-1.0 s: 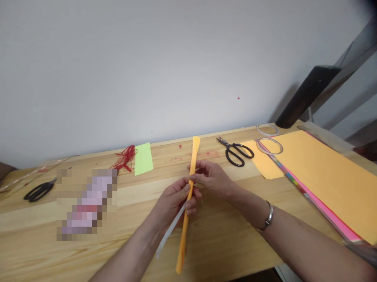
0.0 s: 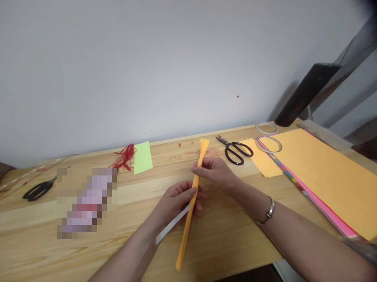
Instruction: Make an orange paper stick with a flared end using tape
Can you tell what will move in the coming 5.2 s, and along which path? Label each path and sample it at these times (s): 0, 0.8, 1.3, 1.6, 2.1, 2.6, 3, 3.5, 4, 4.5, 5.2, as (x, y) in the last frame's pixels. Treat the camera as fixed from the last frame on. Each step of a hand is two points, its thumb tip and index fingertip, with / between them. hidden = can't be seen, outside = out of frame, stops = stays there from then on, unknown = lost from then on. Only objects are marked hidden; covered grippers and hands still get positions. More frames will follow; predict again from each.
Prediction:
folded orange paper stick: (193, 199) (175, 178) (171, 174) (166, 173) (151, 168) (151, 167) (168, 173) (167, 172) (164, 174) (170, 173) (174, 175)
white tape backing strip: (173, 223) (195, 188) (189, 181) (186, 176) (180, 169) (186, 159) (211, 168) (197, 172) stops
left hand: (200, 187)/(202, 190) (174, 170)/(176, 173) (175, 172)/(173, 169) (171, 170)/(169, 171) (158, 165)/(157, 166) (155, 165)/(155, 165) (170, 168)/(169, 167) (174, 171)/(172, 170) (166, 167)/(164, 168) (177, 172)/(179, 173) (182, 177)/(181, 172)
right hand: (191, 169)/(194, 172) (190, 189)/(179, 175) (187, 178)/(180, 175) (190, 174)/(192, 178) (199, 171)/(204, 177) (206, 156)/(212, 140) (204, 150)/(200, 160) (187, 190)/(191, 192) (190, 190)/(198, 195) (188, 184)/(197, 191) (191, 179)/(198, 189)

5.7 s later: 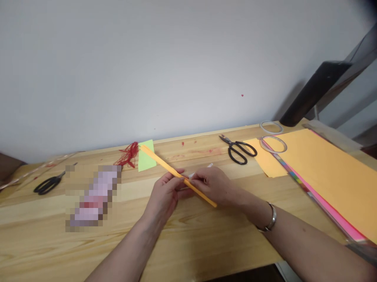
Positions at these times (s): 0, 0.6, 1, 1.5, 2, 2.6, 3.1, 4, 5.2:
folded orange paper stick: (179, 176) (180, 176) (181, 175) (180, 176) (182, 179) (185, 181) (186, 182) (186, 181) (180, 178)
left hand: (186, 178)/(184, 170) (187, 178)/(186, 171) (189, 180)/(187, 171) (191, 178)/(184, 170) (192, 180)/(186, 172) (191, 180)/(191, 173) (192, 182)/(195, 175) (196, 182)/(198, 176) (186, 177)/(189, 170)
right hand: (194, 180)/(199, 190) (196, 178)/(203, 185) (193, 179)/(195, 184) (193, 177)/(194, 183) (195, 178)/(195, 184) (195, 177)/(193, 179) (194, 180)/(191, 182) (196, 182)/(196, 184) (197, 174)/(197, 177)

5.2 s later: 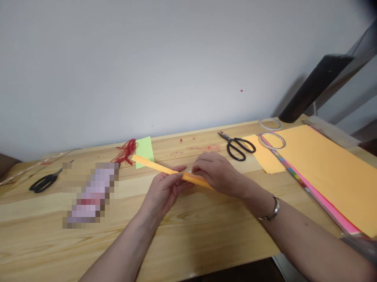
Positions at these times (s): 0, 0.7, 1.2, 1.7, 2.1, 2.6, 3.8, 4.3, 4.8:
folded orange paper stick: (178, 175) (182, 177) (181, 175) (180, 175) (178, 172) (181, 173) (184, 175) stops
left hand: (184, 173)/(187, 167) (189, 175)/(191, 170) (188, 174)/(190, 168) (187, 173)/(188, 167) (183, 171)/(184, 166) (185, 173)/(185, 169) (193, 177)/(191, 169) (192, 176)/(192, 170) (187, 173)/(188, 172)

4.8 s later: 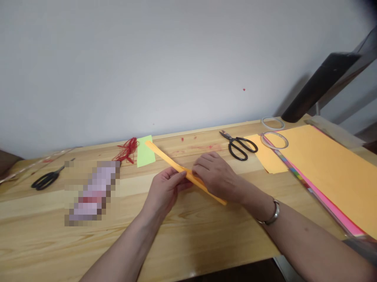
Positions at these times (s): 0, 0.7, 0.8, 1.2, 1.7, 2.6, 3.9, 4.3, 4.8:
folded orange paper stick: (186, 173) (186, 173) (186, 173) (184, 172) (172, 166) (162, 161) (169, 164) (165, 163) (162, 165)
white tape backing strip: hidden hidden hidden hidden (188, 168) (199, 159) (224, 131) stops
left hand: (188, 172)/(190, 171) (190, 174)/(191, 171) (190, 173)/(191, 171) (186, 170)/(187, 171) (174, 163)/(173, 165) (167, 160)/(166, 162) (174, 163)/(174, 165) (170, 162)/(171, 162) (166, 161)/(165, 162)
right hand: (194, 173)/(196, 176) (192, 173)/(195, 177) (193, 173)/(195, 177) (193, 173)/(194, 176) (200, 163)/(198, 169) (209, 148)/(210, 153) (194, 178)/(185, 179) (192, 179)/(188, 184) (191, 182)/(192, 188)

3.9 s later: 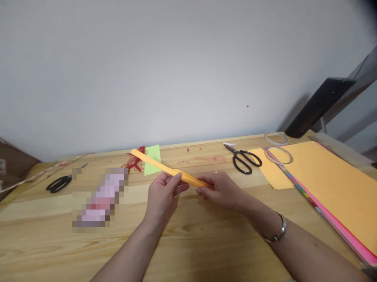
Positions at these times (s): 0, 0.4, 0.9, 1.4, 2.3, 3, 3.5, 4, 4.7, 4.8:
folded orange paper stick: (177, 174) (174, 173) (171, 175) (173, 176) (174, 175) (189, 205) (195, 201) (196, 200) (202, 191) (201, 190)
left hand: (182, 173)/(181, 175) (179, 172)/(179, 173) (176, 171)/(174, 172) (181, 174)/(176, 173) (178, 170)/(176, 169) (196, 186)/(199, 187) (205, 187)/(207, 194) (202, 194)/(210, 191) (205, 196)/(211, 192) (205, 192)/(211, 192)
right hand: (200, 190)/(192, 190) (198, 190)/(194, 195) (197, 193)/(198, 199) (197, 191)/(191, 183) (200, 193)/(200, 197) (199, 177)/(193, 175) (199, 178)/(198, 176) (200, 175)/(200, 174) (208, 163)/(211, 173) (202, 174)/(202, 174)

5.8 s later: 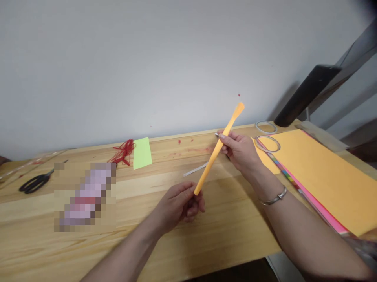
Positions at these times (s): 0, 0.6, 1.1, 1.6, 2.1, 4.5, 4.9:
folded orange paper stick: (218, 148) (202, 165) (217, 148) (185, 171) (171, 165) (167, 163) (168, 163)
left hand: (199, 185)/(200, 196) (202, 190)/(204, 192) (206, 210)/(206, 202) (191, 179)/(193, 177) (178, 168)/(180, 170) (175, 166)/(178, 167) (179, 168)/(181, 170)
right hand: (219, 136)/(217, 135) (200, 154)/(199, 152) (219, 136)/(216, 135) (193, 162)/(193, 172) (221, 134)/(221, 134) (257, 261)/(260, 276) (184, 192)/(182, 195)

